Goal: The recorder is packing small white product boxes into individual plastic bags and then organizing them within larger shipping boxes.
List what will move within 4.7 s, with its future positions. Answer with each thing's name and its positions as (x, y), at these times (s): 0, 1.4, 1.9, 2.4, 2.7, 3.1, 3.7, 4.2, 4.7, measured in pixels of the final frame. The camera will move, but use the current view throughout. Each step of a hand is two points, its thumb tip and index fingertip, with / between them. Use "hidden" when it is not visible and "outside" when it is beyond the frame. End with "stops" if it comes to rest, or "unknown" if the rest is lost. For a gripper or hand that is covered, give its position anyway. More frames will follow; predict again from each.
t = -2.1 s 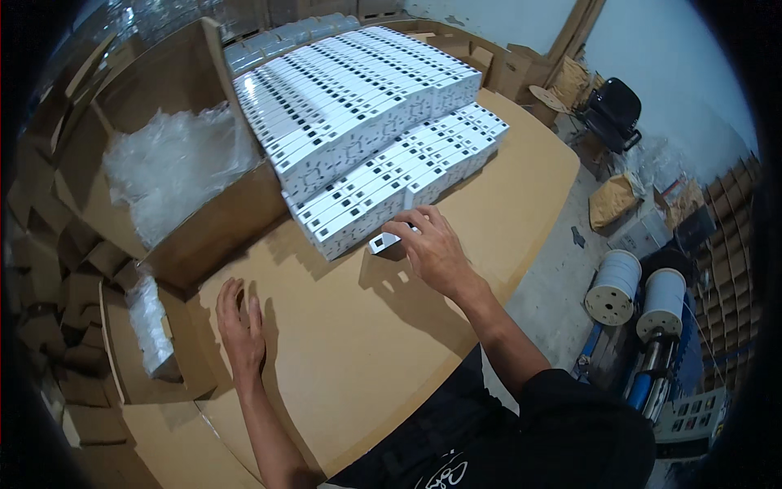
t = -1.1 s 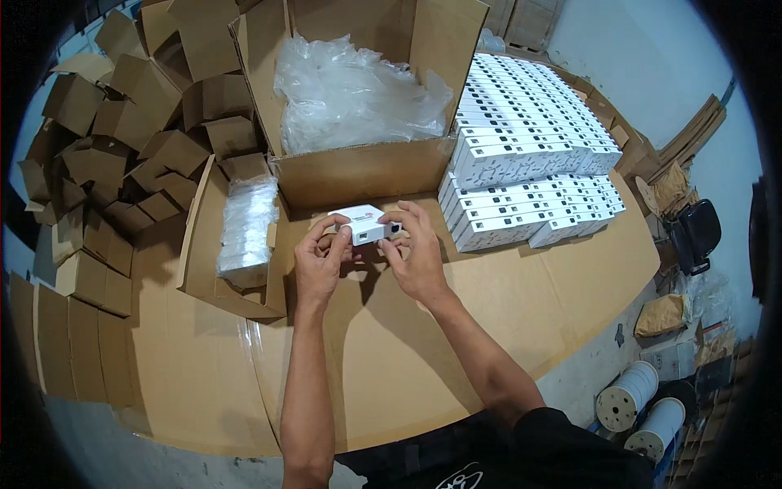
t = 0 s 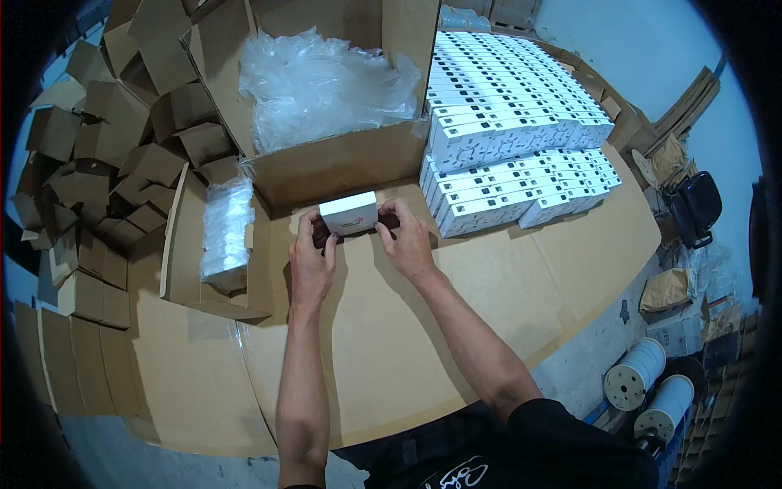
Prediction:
clear plastic bag: hidden hidden (338, 26) (358, 135) (372, 250) (366, 264) (360, 272) (354, 262) (362, 243)
left hand: (333, 236)/(322, 211) (333, 51)/(335, 32) (329, 17)/(326, 13) (339, 129)/(331, 130) (354, 254)/(350, 254) (333, 266)/(332, 261) (347, 273)/(343, 262) (325, 267)/(321, 257) (322, 266)/(325, 264)
right hand: (379, 224)/(384, 211) (387, 247)/(388, 235) (387, 245)/(389, 232) (390, 252)/(396, 232) (372, 272)/(388, 236) (391, 247)/(393, 251) (385, 250)/(385, 251) (383, 254)/(389, 242) (413, 235)/(411, 232)

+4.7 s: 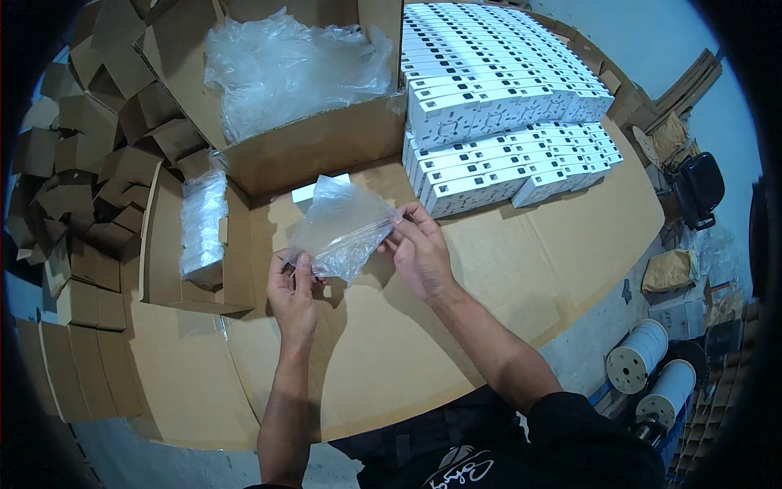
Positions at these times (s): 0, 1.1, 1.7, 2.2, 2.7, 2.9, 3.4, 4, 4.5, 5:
clear plastic bag: (342, 230) (327, 271) (357, 286) (344, 271) (343, 264) (348, 260) (351, 261) (349, 264) (349, 259) (340, 258)
left hand: (302, 255)/(306, 253) (292, 253)/(300, 262) (317, 259)/(319, 261) (310, 255)/(315, 261) (295, 255)/(309, 261) (327, 260)/(331, 265) (354, 271)/(340, 249) (354, 271)/(343, 253) (350, 267)/(338, 251) (344, 261)/(330, 246)
right hand: (395, 219)/(393, 216) (349, 256)/(351, 253) (360, 247)/(359, 241) (359, 245)/(363, 253) (375, 233)/(379, 249) (380, 229)/(384, 244) (375, 234)/(377, 244) (363, 238)/(360, 212) (376, 232)/(379, 219) (373, 252)/(375, 245)

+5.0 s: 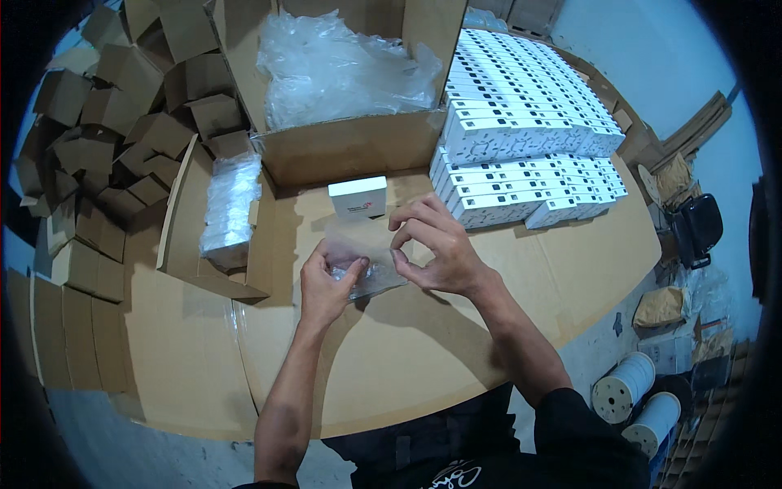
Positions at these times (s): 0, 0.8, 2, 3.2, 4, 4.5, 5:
small white product box: (358, 198) (358, 198) (358, 198) (368, 165) (373, 187) (360, 217) (361, 230)
left hand: (364, 261)/(351, 245) (374, 264)/(355, 251) (379, 279)/(355, 242) (369, 278)/(349, 241) (368, 276)/(348, 242) (368, 276)/(348, 242) (345, 238)/(345, 233)
right hand: (400, 253)/(404, 246) (394, 243)/(395, 231) (408, 161)/(392, 156) (398, 176)/(409, 169) (400, 181)/(411, 175) (384, 200)/(392, 190) (383, 204)/(384, 196)

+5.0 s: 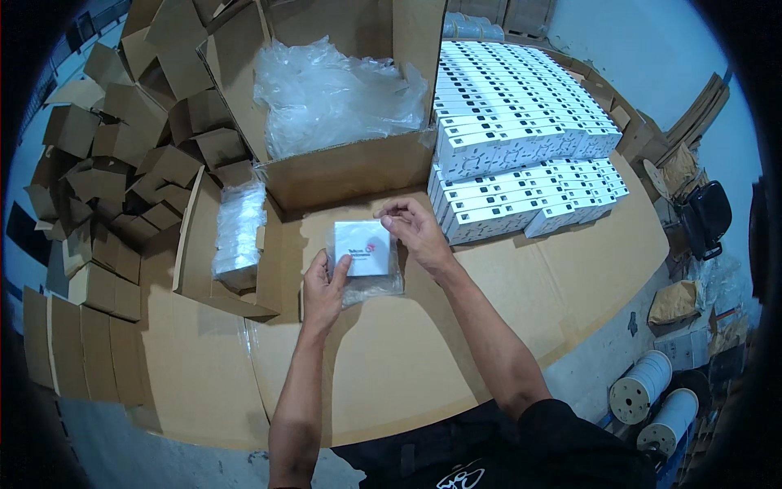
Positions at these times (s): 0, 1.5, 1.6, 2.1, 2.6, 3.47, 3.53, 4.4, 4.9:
small white product box: (362, 248) (361, 255) (362, 258) (364, 262) (362, 261) (364, 261) (364, 260) (271, 218) (227, 266)
clear plastic bag: (365, 259) (361, 251) (362, 252) (364, 259) (362, 258) (364, 261) (364, 260) (272, 217) (227, 266)
left hand: (348, 256)/(348, 251) (347, 246)/(344, 233) (351, 252)/(347, 242) (348, 251)/(336, 261) (346, 247)/(331, 240) (358, 265)/(351, 245) (359, 265)/(353, 247) (376, 336)/(343, 300) (373, 362)/(339, 327)
right hand: (382, 222)/(383, 214) (380, 238)/(372, 227) (377, 248)/(371, 235) (381, 245)/(392, 246) (381, 254)/(373, 243) (381, 259)/(377, 244) (382, 258)/(378, 242) (313, 225)/(310, 201) (251, 259)/(246, 243)

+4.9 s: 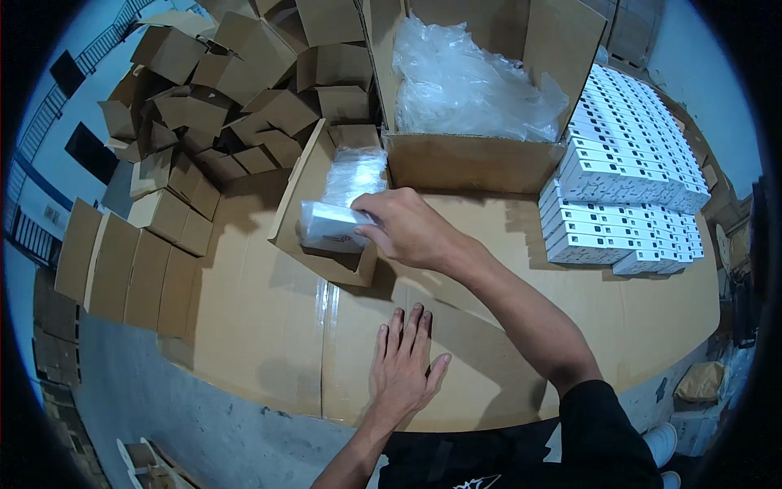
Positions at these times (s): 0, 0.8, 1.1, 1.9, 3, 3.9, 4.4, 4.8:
small white product box: (637, 262) (637, 262) (637, 262) (639, 265) (603, 287) (467, 205) (474, 212) (475, 216)
left hand: (447, 357)/(425, 315) (445, 357)/(422, 315) (442, 350)/(421, 305) (460, 237)/(458, 209) (479, 253)/(486, 240) (448, 214)/(452, 198) (452, 225)/(448, 200) (456, 233)/(450, 209)
right hand: (361, 227)/(359, 209) (352, 246)/(351, 237) (349, 258)/(340, 215) (637, 274)/(646, 254) (607, 300)/(605, 276) (475, 235)/(485, 213) (494, 229)/(504, 217) (497, 236)/(507, 215)

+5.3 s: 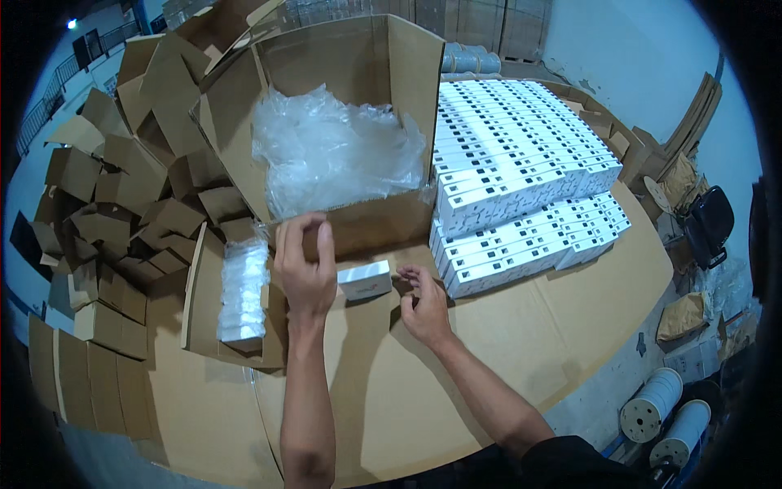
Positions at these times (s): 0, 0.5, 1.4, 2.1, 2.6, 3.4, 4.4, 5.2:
clear plastic bag: hidden (361, 115) (366, 58) (350, 302) (355, 304) (365, 326) (381, 332) (373, 337)
left hand: (317, 226)/(315, 217) (353, 115)/(355, 103) (340, 52)/(337, 49) (326, 326)/(323, 325) (329, 321)/(320, 321) (344, 325)/(347, 324) (383, 342)/(366, 323) (381, 336)/(362, 323)
right hand: (410, 295)/(406, 269) (407, 295)/(405, 272) (404, 294)/(404, 272) (377, 328)/(388, 313) (399, 311)/(397, 297) (396, 311)/(393, 318) (399, 315)/(397, 291) (368, 330)/(370, 321)

